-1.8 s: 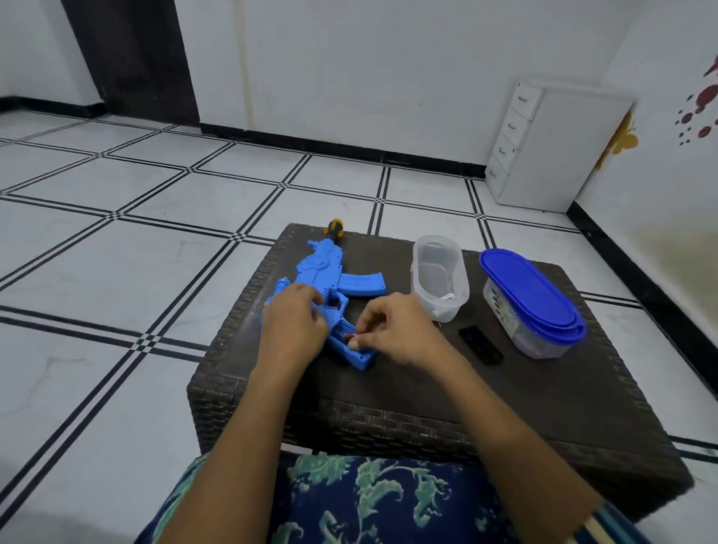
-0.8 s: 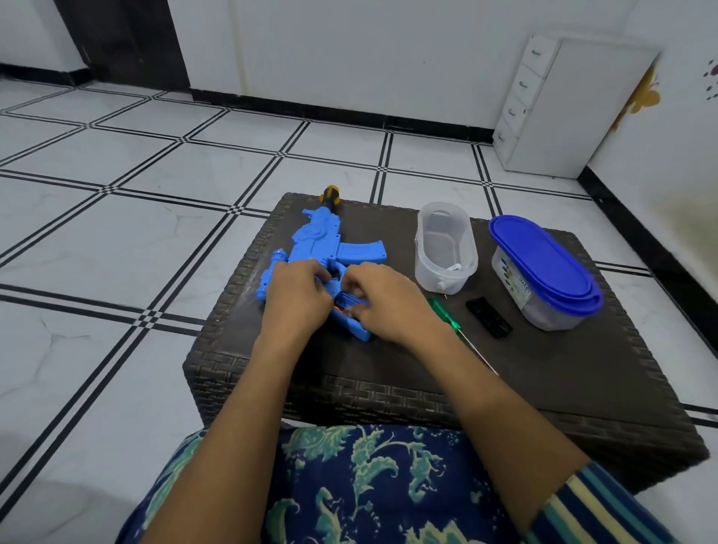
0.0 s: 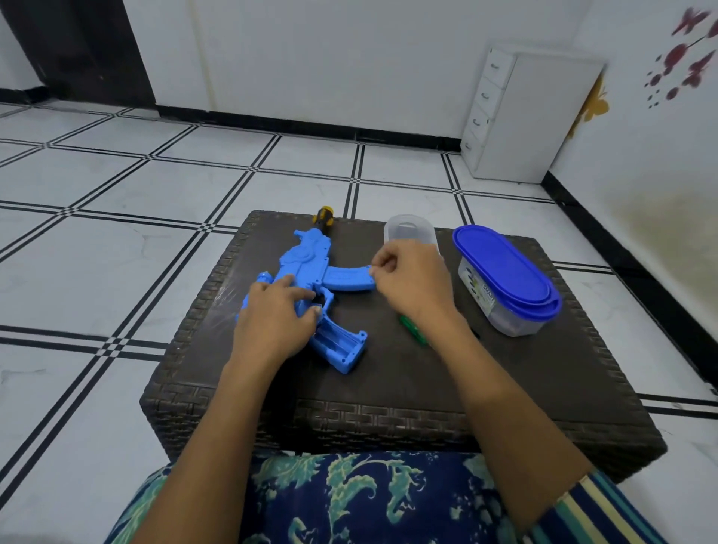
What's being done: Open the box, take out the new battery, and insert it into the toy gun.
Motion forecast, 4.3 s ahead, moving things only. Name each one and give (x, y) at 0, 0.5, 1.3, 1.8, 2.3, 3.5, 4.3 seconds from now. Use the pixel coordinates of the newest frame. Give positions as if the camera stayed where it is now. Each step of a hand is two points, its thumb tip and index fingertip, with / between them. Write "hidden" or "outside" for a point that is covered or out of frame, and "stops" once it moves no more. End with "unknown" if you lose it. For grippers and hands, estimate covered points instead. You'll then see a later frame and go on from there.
white AA battery: hidden hidden (359, 284) (340, 346) (343, 319) (326, 346) (328, 344)
left hand: (318, 306)/(313, 294) (334, 313)/(318, 287) (329, 312)/(315, 286) (323, 313)/(314, 287) (323, 314)/(314, 288) (318, 311)/(310, 290) (327, 308)/(317, 293)
right hand: (375, 268)/(372, 266) (411, 257)/(422, 252) (376, 277)/(370, 272) (350, 364)/(358, 354) (343, 326)/(340, 302) (328, 325)/(325, 335) (411, 276)/(409, 275)

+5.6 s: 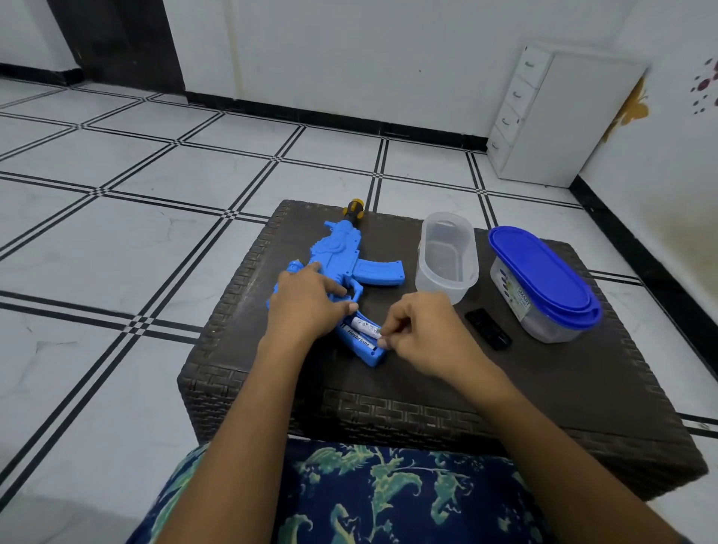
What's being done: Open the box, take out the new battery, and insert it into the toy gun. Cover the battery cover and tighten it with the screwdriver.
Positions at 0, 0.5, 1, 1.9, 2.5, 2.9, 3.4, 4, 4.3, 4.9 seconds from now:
black battery cover: (488, 329) (488, 329) (488, 329) (479, 320) (397, 332) (393, 338) (396, 300) (398, 287) (387, 298) (367, 334)
left hand: (356, 302)/(344, 286) (357, 301)/(345, 286) (357, 303)/(345, 286) (346, 289)/(346, 287) (338, 291)/(345, 287) (342, 288)/(345, 285) (400, 304)/(401, 293) (375, 272)/(375, 272) (365, 282)/(365, 288) (331, 292)/(342, 302)
right hand: (380, 339)/(382, 340) (372, 331)/(376, 327) (367, 333)/(377, 333) (478, 329)/(485, 314) (393, 339)/(394, 321) (399, 354)/(393, 326) (413, 296)/(417, 282) (395, 308)/(407, 271) (393, 318)/(397, 296) (369, 362)/(374, 336)

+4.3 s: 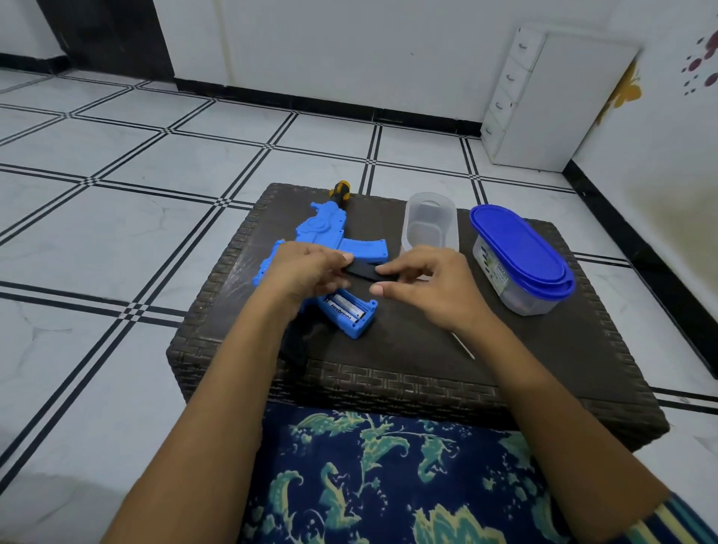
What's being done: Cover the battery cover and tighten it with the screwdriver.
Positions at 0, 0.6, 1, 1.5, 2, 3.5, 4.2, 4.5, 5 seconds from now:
black battery cover: (366, 270) (348, 306) (346, 304) (352, 310) (357, 312) (358, 309) (346, 311) stops
left hand: (347, 258)/(347, 263) (316, 269)/(327, 278) (336, 275)/(335, 279) (348, 299)/(342, 278) (372, 304)/(343, 282) (370, 303)/(344, 278) (360, 304)/(341, 274) stops
right hand: (372, 290)/(377, 270) (352, 334)/(357, 309) (367, 329)/(351, 308) (382, 307)/(367, 302) (450, 280)/(449, 278) (384, 282)/(380, 290) (358, 310)/(362, 311) (357, 319)/(363, 312) (357, 311)/(376, 307)

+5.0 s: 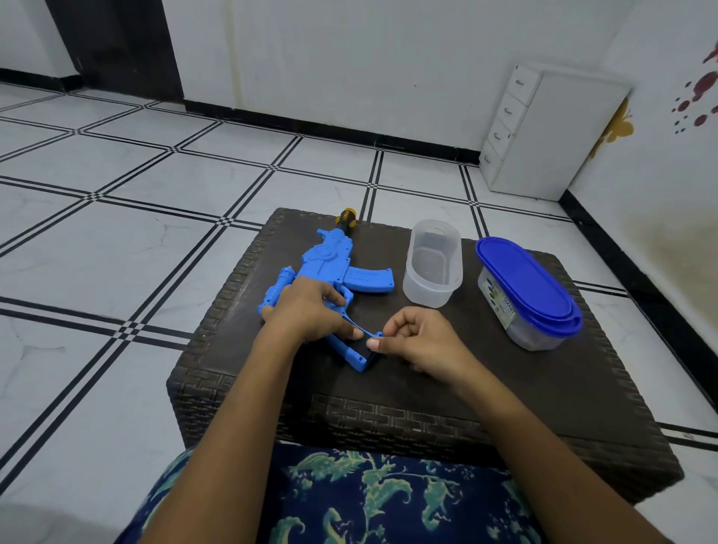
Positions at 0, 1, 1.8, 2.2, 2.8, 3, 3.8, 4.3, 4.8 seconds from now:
green-handled screwdriver: hidden (403, 292) (392, 299) (394, 306) (389, 309) (396, 309) (392, 309) (393, 305) (386, 302)
right hand: (364, 343)/(383, 339) (405, 291)/(408, 246) (389, 300)/(391, 250) (401, 282)/(385, 250) (399, 271)/(387, 246) (393, 275)/(393, 260) (393, 278)/(383, 262) (389, 275)/(393, 263) (392, 281)/(382, 259)

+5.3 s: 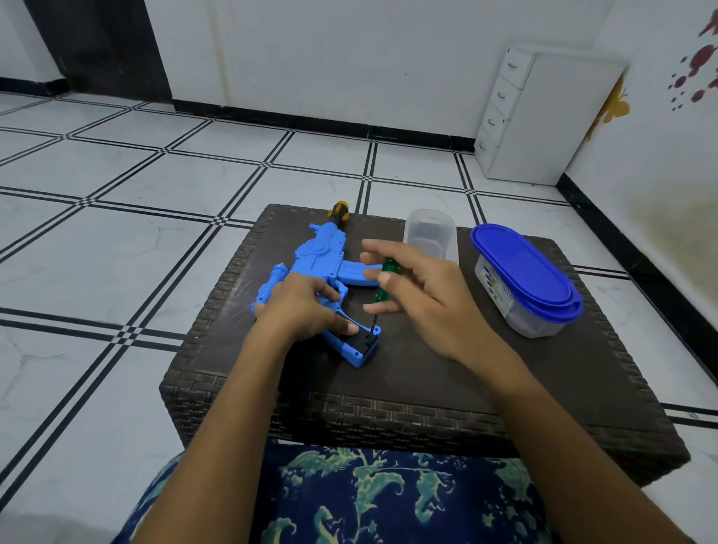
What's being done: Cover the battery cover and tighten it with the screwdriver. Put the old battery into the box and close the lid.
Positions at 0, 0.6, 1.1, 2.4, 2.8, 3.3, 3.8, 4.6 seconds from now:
blue toy gun: (313, 269) (312, 269) (314, 268) (306, 284) stops
black battery cover: (357, 340) (356, 340) (357, 339) hidden (340, 327) stops
green-handled screwdriver: (380, 297) (378, 294) (382, 295) (410, 325) (441, 349) (445, 326) stops
clear plastic box: (431, 236) (431, 236) (431, 236) (431, 236) (431, 236) (444, 246) (431, 281) (421, 282)
blue oval lid: (524, 267) (524, 267) (524, 267) (524, 267) (521, 260) (538, 239) (450, 226) (438, 238)
left hand: (364, 330)/(343, 298) (361, 331)/(341, 298) (362, 332)/(343, 298) (384, 308)/(387, 296) (437, 307)/(440, 304) (489, 267)/(482, 294) (430, 222)/(418, 213) (411, 234)/(401, 232)
right hand: (381, 273)/(363, 243) (372, 278)/(374, 252) (358, 287)/(380, 263) (405, 339)/(418, 327) (509, 297)/(534, 276) (551, 253)/(555, 254) (469, 253)/(465, 252) (454, 246)/(452, 265)

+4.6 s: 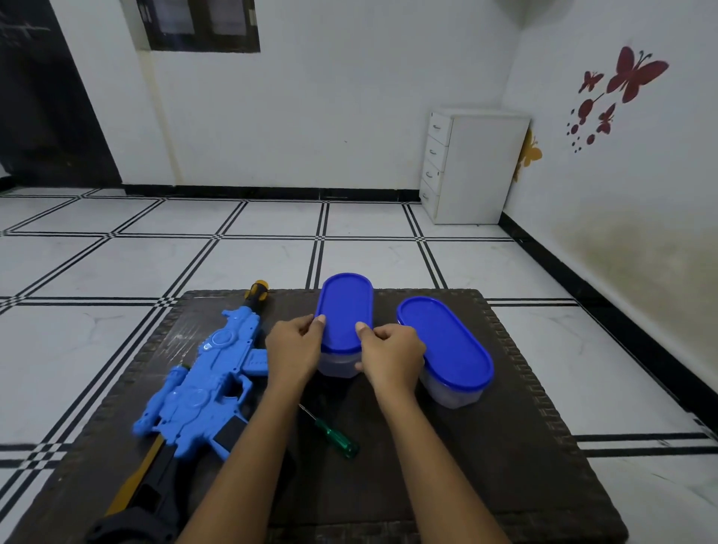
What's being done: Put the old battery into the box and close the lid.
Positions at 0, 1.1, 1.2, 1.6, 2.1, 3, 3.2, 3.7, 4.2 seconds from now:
green-handled screwdriver: (329, 431) (329, 431) (329, 431) (329, 431) (329, 431) (348, 471) (296, 420) (304, 384) (290, 368)
clear plastic box: (340, 359) (346, 385) (351, 397) (351, 399) (352, 404) (352, 401) (352, 404) (358, 396) (352, 405)
blue oval lid: (344, 313) (347, 340) (351, 349) (351, 351) (352, 354) (351, 356) (353, 359) (359, 351) (342, 355)
left hand: (318, 312)/(313, 309) (333, 347)/(317, 371) (333, 346)/(314, 380) (319, 304)/(329, 322) (323, 301)/(325, 323) (325, 419)/(311, 426) (344, 417)/(332, 429) (333, 396)/(313, 398) (347, 343)/(329, 365)
right hand: (362, 320)/(362, 340) (370, 358)/(378, 364) (379, 365)/(391, 378) (373, 302)/(376, 324) (370, 301)/(374, 311) (382, 363)/(401, 398) (383, 367)/(398, 408) (395, 361)/(403, 388) (389, 362)/(405, 393)

